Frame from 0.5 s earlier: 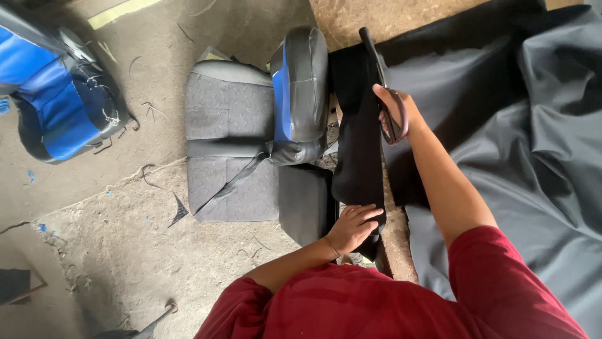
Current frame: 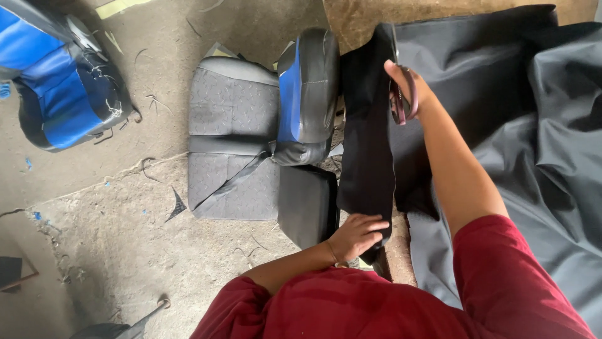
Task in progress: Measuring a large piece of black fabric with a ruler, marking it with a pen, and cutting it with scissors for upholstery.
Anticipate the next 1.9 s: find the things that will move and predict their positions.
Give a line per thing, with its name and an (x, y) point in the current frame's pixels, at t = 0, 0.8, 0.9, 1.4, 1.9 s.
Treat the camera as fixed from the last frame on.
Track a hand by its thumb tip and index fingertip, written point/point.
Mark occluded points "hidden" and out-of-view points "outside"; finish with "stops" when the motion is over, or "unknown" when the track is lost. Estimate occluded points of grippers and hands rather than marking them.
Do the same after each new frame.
large scissors: (400, 77) (419, 214) (407, 247) (454, 303) outside
long strip of black fabric: (366, 141) (376, 252) (390, 267) outside (206, 193)
left hand: (378, 238)/(379, 237) (370, 225)/(373, 221) (384, 236)/(387, 230) (390, 338)/(382, 315) (106, 165)/(115, 163)
right hand: (386, 62)/(388, 80) (407, 236)/(401, 198) (396, 276)/(394, 229) outside/(432, 312) outside

